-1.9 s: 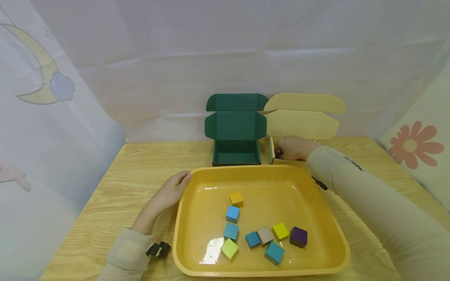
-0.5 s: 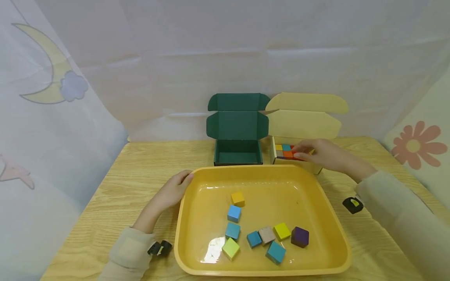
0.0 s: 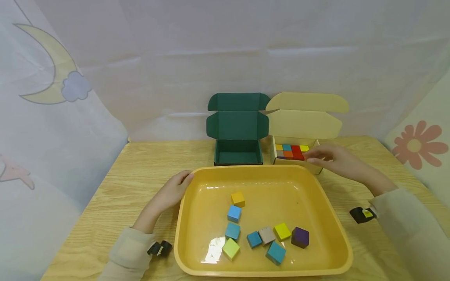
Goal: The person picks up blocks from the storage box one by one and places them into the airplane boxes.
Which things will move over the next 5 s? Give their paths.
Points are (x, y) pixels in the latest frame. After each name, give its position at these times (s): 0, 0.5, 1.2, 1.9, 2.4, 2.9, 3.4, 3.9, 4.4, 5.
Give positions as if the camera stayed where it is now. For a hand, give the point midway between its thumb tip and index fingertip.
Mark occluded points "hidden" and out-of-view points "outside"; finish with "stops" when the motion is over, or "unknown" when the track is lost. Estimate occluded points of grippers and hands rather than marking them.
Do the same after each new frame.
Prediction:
orange-yellow block: (238, 199) (238, 199) (238, 199) (238, 199) (238, 199) (238, 199) (240, 198) (243, 197) (243, 198) (246, 173)
left hand: (199, 176) (199, 176) (197, 170) (206, 167) (234, 174) (254, 188) (257, 200) (250, 203) (249, 202) (256, 182)
right hand: (312, 159) (320, 167) (315, 176) stops

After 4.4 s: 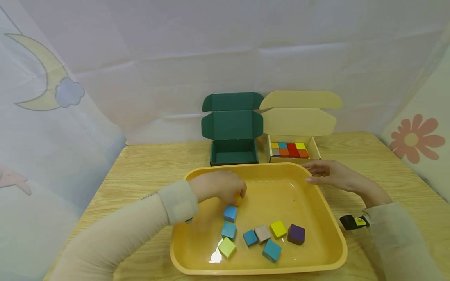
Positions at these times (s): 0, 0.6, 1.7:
orange-yellow block: (238, 197) (240, 172) (225, 147)
left hand: (244, 201) (250, 180) (233, 151)

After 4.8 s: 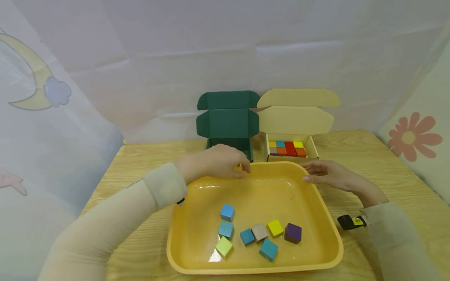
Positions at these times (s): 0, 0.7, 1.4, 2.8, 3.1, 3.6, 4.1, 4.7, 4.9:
light blue block: (227, 212) (227, 212) (229, 212) (233, 200) (234, 187) (235, 171) (231, 156) (229, 148) (227, 148)
left hand: (251, 177) (251, 207) (239, 217) (241, 204) (242, 192) (241, 173) (240, 159) (237, 150) (235, 149)

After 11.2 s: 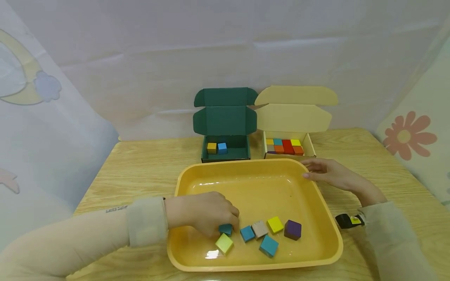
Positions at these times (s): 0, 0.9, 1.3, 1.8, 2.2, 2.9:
teal block: (226, 229) (230, 228) (231, 214) (229, 191) (228, 176) (229, 149)
left hand: (233, 232) (235, 231) (238, 215) (236, 195) (235, 181) (236, 153)

